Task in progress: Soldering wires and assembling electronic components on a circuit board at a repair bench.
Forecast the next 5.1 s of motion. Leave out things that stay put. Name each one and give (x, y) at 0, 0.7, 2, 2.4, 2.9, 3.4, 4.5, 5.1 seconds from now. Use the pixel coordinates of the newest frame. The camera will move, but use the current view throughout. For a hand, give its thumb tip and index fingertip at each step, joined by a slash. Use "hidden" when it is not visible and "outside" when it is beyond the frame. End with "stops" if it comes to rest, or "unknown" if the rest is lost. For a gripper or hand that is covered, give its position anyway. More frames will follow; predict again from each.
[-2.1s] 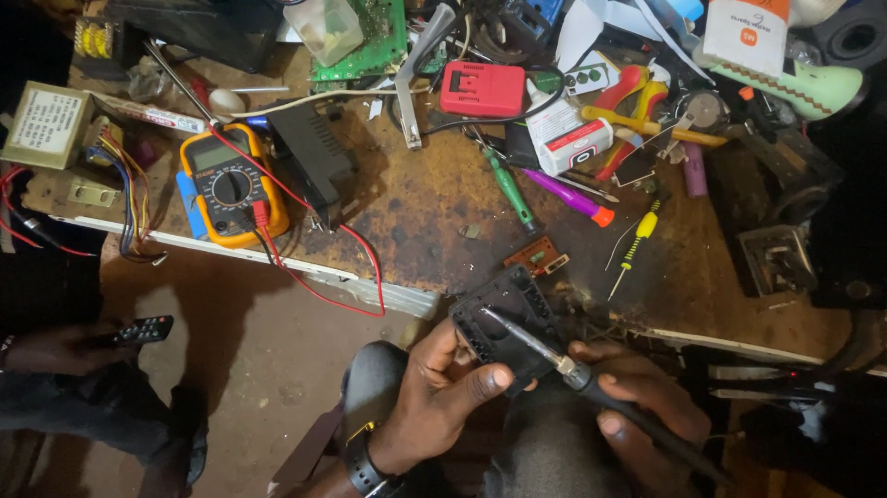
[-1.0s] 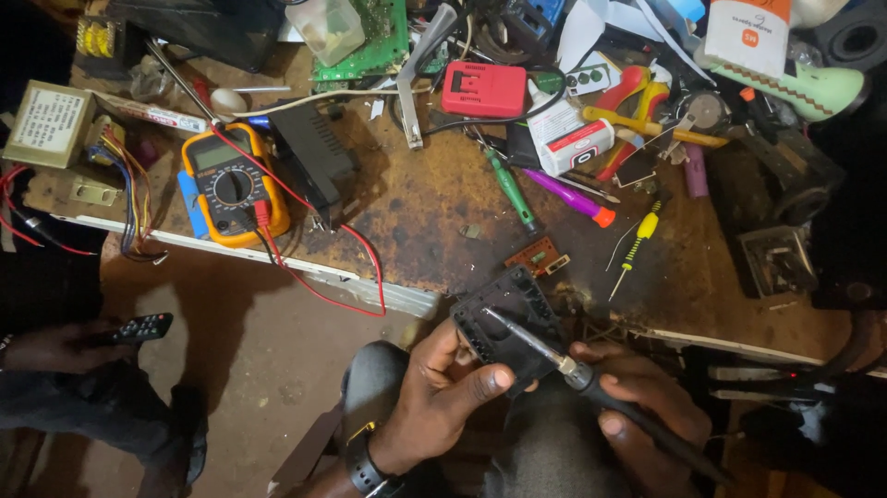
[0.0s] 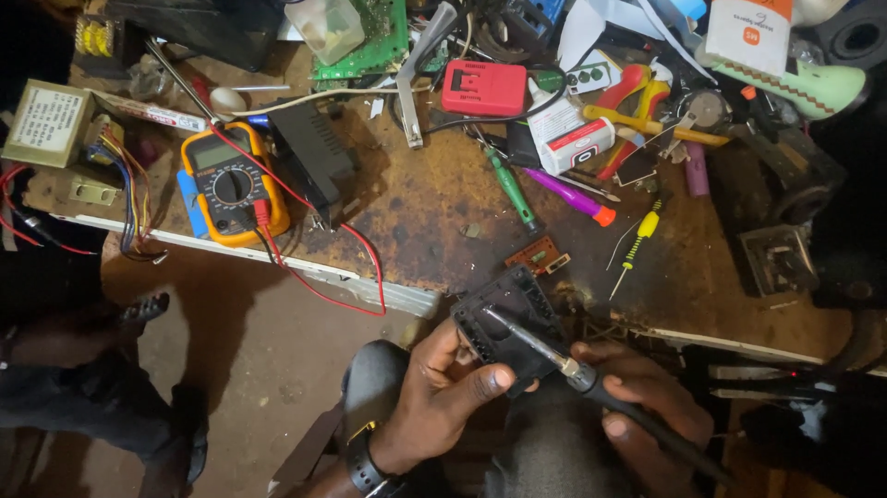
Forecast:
black plastic charger casing: (511, 329) (511, 329) (531, 371) (524, 380) (517, 384) (519, 384) (521, 383) (538, 362)
soldering iron: (593, 386) (608, 389) (595, 346) (584, 353) (576, 359) (576, 357) (578, 353) (593, 332)
left hand: (507, 368)/(519, 328) (505, 365)/(519, 331) (520, 365)/(523, 363) (508, 357)/(511, 374) (507, 358)/(516, 365) (501, 365)/(516, 365) (509, 369)/(517, 367) (514, 365)/(528, 300)
right hand: (612, 425)/(607, 381) (636, 431)/(625, 385) (564, 383)/(575, 341) (561, 400)/(583, 356) (554, 399)/(574, 357) (557, 399)/(576, 352) (558, 392)/(576, 348) (569, 379)/(592, 330)

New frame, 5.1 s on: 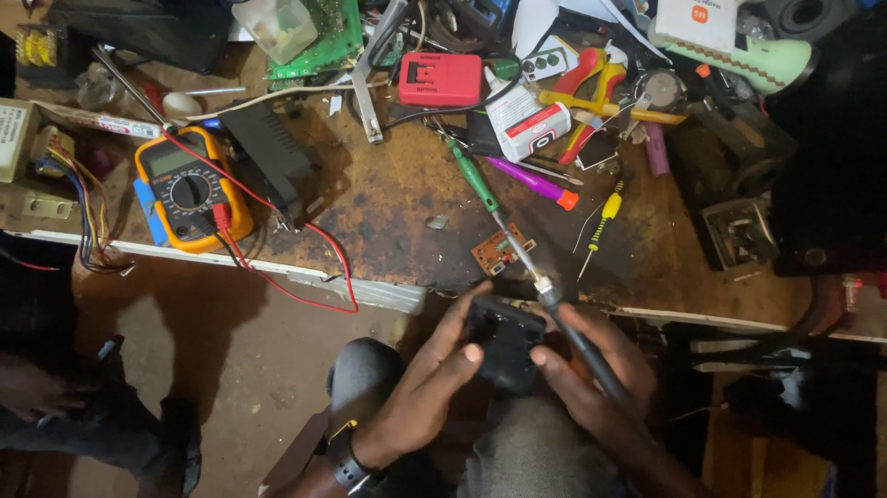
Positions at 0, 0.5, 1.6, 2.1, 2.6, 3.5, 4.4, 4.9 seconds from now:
black plastic charger casing: (503, 343) (468, 367) (450, 356) (453, 354) (455, 358) (499, 352) (480, 361) (477, 361)
soldering iron: (559, 311) (547, 342) (558, 326) (556, 323) (554, 323) (559, 315) (528, 325) (527, 326)
left hand: (471, 345)/(490, 284) (439, 339)/(499, 314) (401, 303)/(505, 313) (410, 299)/(508, 319) (409, 302)/(510, 318) (474, 346)/(475, 290) (470, 340)/(464, 333) (457, 343)/(461, 330)
right hand: (537, 358)/(558, 310) (541, 391)/(557, 344) (554, 369)/(566, 323) (550, 367)/(562, 319) (548, 365)/(558, 320) (543, 354)/(566, 311) (517, 370)/(525, 326) (517, 373)/(526, 328)

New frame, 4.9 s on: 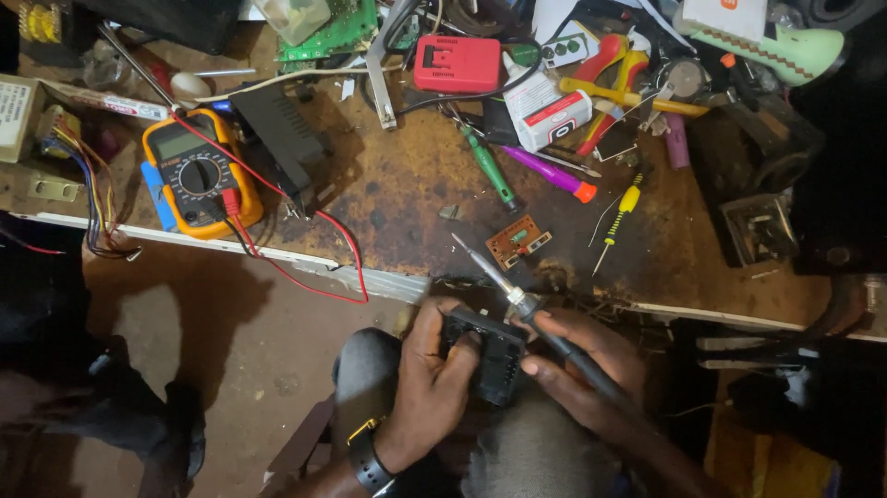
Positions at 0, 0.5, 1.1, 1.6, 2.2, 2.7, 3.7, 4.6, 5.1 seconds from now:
black plastic charger casing: (486, 354) (489, 354) (493, 336) (485, 334) (482, 331) (499, 327) (495, 314) stops
soldering iron: (538, 320) (539, 318) (540, 315) (522, 313) (526, 312) (548, 302) (573, 361) stops
left hand: (467, 335)/(471, 323) (476, 331)/(481, 311) (475, 330)/(471, 289) (471, 331)/(466, 286) (463, 330)/(469, 289) (470, 323)/(472, 292) (465, 322)/(453, 304) (448, 320)/(458, 299) (448, 318)/(458, 299)
right hand: (527, 366)/(537, 321) (528, 364)/(541, 317) (517, 365)/(537, 316) (506, 367)/(519, 312) (507, 364)/(521, 311) (533, 348)/(549, 301) (593, 391)/(579, 351) (593, 400)/(579, 361) (591, 396)/(579, 361)

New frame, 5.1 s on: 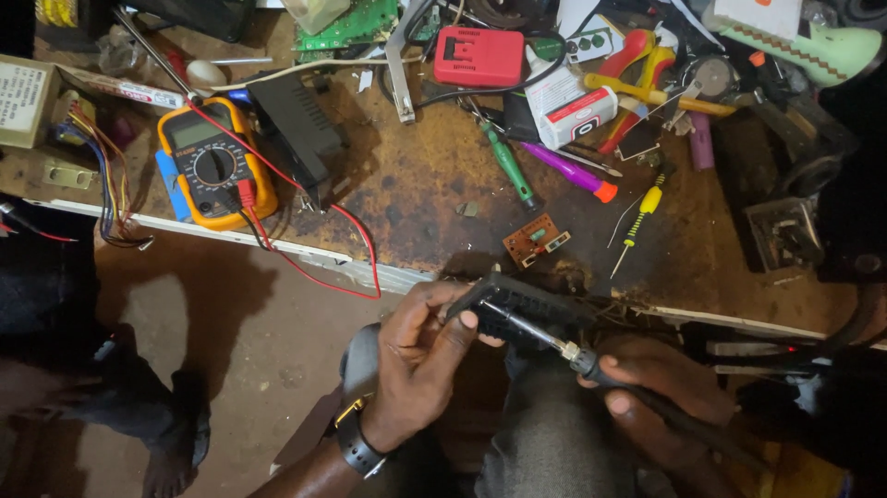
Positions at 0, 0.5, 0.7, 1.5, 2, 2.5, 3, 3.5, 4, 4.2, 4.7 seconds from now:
right hand: (615, 401)/(602, 365) (621, 414)/(604, 372) (622, 410)/(614, 372) (611, 408)/(603, 372) (602, 410)/(600, 376) (600, 406)/(603, 378) (591, 404)/(590, 387) (587, 410)/(581, 393) (585, 407)/(581, 392) (588, 410)/(580, 395) (593, 413)/(581, 393)

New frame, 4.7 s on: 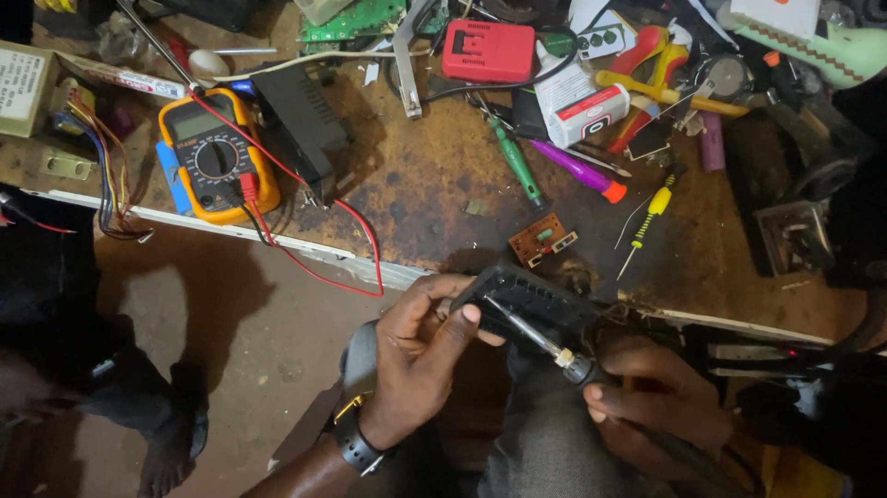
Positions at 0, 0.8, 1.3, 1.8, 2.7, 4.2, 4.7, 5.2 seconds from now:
black plastic charger casing: (524, 306) (524, 306) (523, 306) (523, 307) (517, 304) (519, 340) (517, 334) (518, 332)
soldering iron: (590, 379) (590, 379) (591, 379) (590, 380) (611, 383) (588, 348) (597, 341) (606, 354)
left hand: (474, 311)/(483, 288) (473, 313)/(484, 288) (472, 311)/(483, 287) (473, 312)/(483, 288) (468, 308)/(477, 285) (485, 324)/(489, 293) (478, 345)/(485, 279) (419, 296)/(491, 257)
right hand: (599, 418)/(588, 398) (594, 410)/(590, 394) (599, 411)/(593, 392) (596, 411)/(588, 393) (621, 423)/(622, 390) (548, 400)/(578, 361) (569, 393)/(589, 353) (573, 380)/(581, 372)

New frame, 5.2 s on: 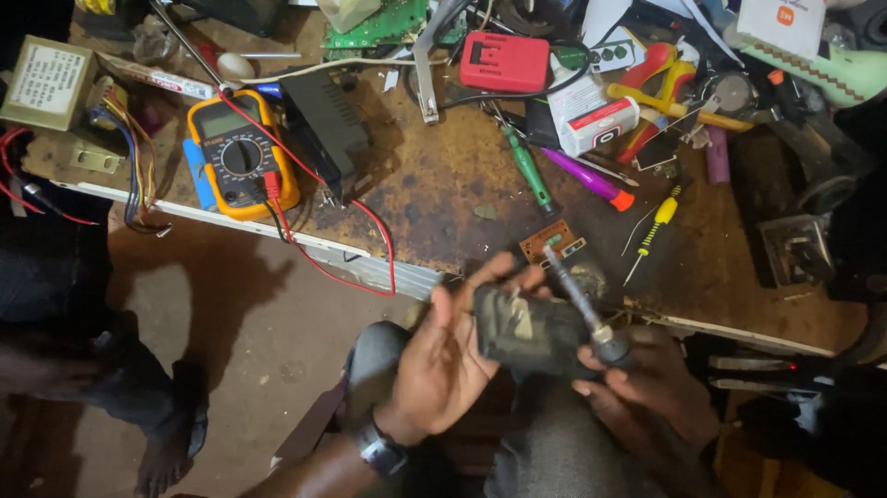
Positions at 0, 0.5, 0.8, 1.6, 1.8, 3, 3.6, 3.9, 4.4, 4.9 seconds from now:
black plastic charger casing: (534, 333) (552, 335) (540, 338) (537, 334) (526, 334) (552, 321) (545, 300) (541, 311) stops
soldering iron: (618, 358) (650, 335) (628, 354) (619, 342) (598, 348) (646, 319) (661, 323) (657, 322) (650, 325) (689, 359)
left hand: (442, 294)/(509, 260) (498, 322)/(519, 282) (514, 331)/(513, 297) (491, 316)/(508, 302) (494, 324)/(500, 309) (513, 332)/(512, 308) (495, 305)/(498, 296) (497, 310)/(496, 313) (508, 324)/(507, 321) (508, 322)/(504, 316)
right hand: (585, 383)/(593, 374) (621, 374)/(636, 342) (595, 380)/(615, 363) (585, 381)/(611, 355) (569, 381)/(590, 359) (615, 359)/(631, 325) (639, 368)/(659, 335) (636, 365)/(656, 331) (620, 365)/(643, 333) (713, 359)/(638, 367)

